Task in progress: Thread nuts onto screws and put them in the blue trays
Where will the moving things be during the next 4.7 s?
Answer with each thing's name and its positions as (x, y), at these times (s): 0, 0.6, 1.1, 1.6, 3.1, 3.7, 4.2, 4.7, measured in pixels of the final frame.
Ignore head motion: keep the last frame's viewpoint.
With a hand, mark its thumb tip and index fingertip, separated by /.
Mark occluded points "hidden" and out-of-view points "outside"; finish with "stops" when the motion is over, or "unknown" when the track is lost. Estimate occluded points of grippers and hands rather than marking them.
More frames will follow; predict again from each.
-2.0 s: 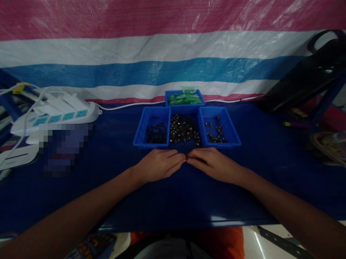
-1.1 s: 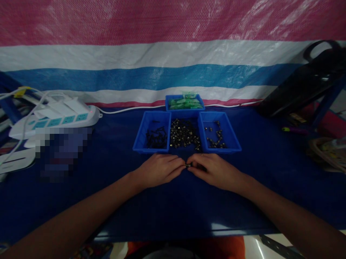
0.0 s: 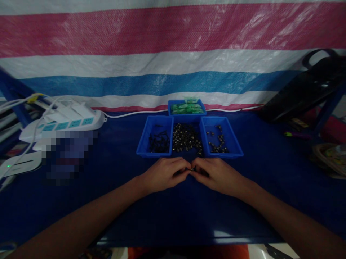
small black and metal screw assembly: (192, 170) (192, 173) (192, 175) (187, 176) (190, 175) (190, 173) (188, 171) (187, 172)
left hand: (188, 173)/(189, 172) (187, 177)/(187, 177) (188, 182)/(185, 185) (183, 179)/(182, 182) (185, 180)/(185, 181) (188, 180)/(187, 180) (186, 178)/(184, 177) (186, 177)/(185, 174)
right hand: (195, 174)/(196, 174) (196, 176)/(198, 177) (198, 180)/(199, 178) (191, 180)/(192, 181) (192, 182)/(194, 182) (193, 177)/(196, 177) (192, 177)/(194, 172) (193, 176)/(196, 180)

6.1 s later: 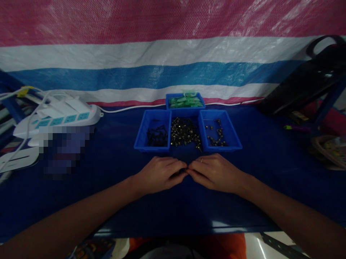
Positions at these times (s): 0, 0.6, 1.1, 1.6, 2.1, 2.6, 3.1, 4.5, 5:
small black and metal screw assembly: (187, 169) (187, 167) (186, 166) (186, 164) (187, 166) (187, 170) (187, 164) (205, 137) (211, 128)
left hand: (185, 174)/(185, 171) (184, 172)/(188, 166) (184, 171)/(187, 165) (184, 169)/(186, 163) (183, 172)/(188, 165) (185, 175)/(187, 171) (184, 170)/(187, 164) (183, 170)/(185, 165) (183, 171)/(184, 169)
right hand: (191, 172)/(195, 175) (190, 170)/(188, 171) (192, 170)/(191, 169) (192, 168)/(191, 169) (191, 170)/(192, 171) (192, 174)/(191, 175) (192, 169)/(191, 170) (209, 144)/(212, 146) (199, 160)/(200, 150)

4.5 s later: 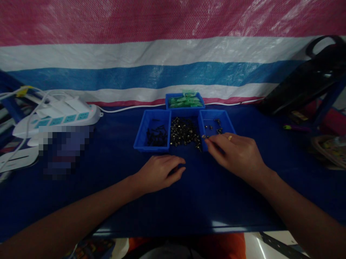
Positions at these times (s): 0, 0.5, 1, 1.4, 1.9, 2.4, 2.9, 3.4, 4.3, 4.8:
small black and metal screw assembly: (204, 137) (211, 128) stops
small dark metal screw: (199, 147) (198, 147) (194, 158) (187, 169) (186, 169) (187, 169) (189, 168) (188, 167) (187, 166) (186, 167)
left hand: (183, 170)/(185, 165) (183, 171)/(184, 169) (183, 172)/(183, 171) (184, 173)/(181, 173) (184, 173)/(181, 172) (184, 173)/(182, 171) (184, 170)/(181, 169) (184, 169)/(181, 168) (183, 170)/(184, 167) (184, 171)/(186, 165)
right hand: (209, 144)/(212, 146) (199, 160)/(199, 150) (201, 160)/(200, 160) (194, 168)/(188, 165) (192, 172)/(189, 171) (190, 174)/(191, 173) (190, 173)/(190, 172) (191, 171)/(190, 170) (188, 170)/(187, 170) (187, 171)/(190, 173)

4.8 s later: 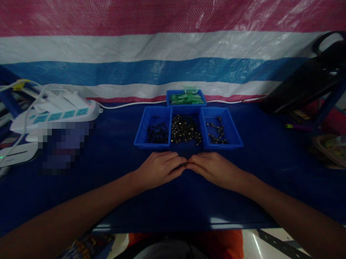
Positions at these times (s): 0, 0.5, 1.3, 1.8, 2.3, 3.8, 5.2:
right hand: (187, 168)/(190, 170) (189, 168)/(190, 170) (190, 167)/(190, 170) (189, 169)/(192, 174) (192, 164)/(193, 175) (190, 168)/(190, 169) (195, 160)/(197, 160)

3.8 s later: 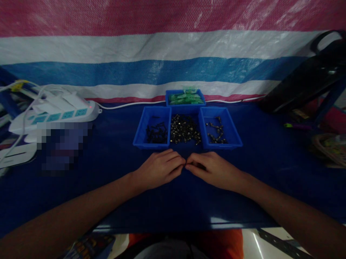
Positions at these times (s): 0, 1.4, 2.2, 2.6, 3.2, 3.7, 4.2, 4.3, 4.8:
small dark metal screw: hidden (191, 156) (189, 163) stops
left hand: (183, 166)/(183, 166) (181, 164)/(182, 158) (183, 168)/(179, 168) (183, 167)/(181, 165) (183, 168)/(185, 163) (185, 169)/(183, 165) (184, 169)/(183, 165) (185, 169)/(183, 165) (183, 169)/(186, 161)
right hand: (189, 168)/(189, 169) (195, 160)/(196, 160) (191, 168)/(190, 167) (190, 166)/(188, 165) (188, 168)/(192, 171) (189, 168)/(191, 170) (190, 168)/(194, 170) stops

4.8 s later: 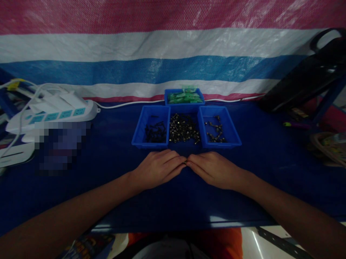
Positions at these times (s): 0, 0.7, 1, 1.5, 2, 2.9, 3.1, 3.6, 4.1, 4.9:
left hand: (182, 168)/(185, 161) (181, 168)/(185, 163) (182, 168)/(184, 163) (184, 171)/(181, 167) (184, 169)/(184, 163) (183, 169)/(185, 163) (182, 167)/(183, 161) stops
right hand: (189, 166)/(193, 171) (189, 165)/(188, 171) (188, 173)/(189, 172) (189, 170)/(192, 172) (191, 166)/(193, 172) (190, 166)/(190, 168) (190, 166)/(194, 169) (189, 165)/(194, 169) (190, 165)/(190, 166) (191, 166)/(188, 166)

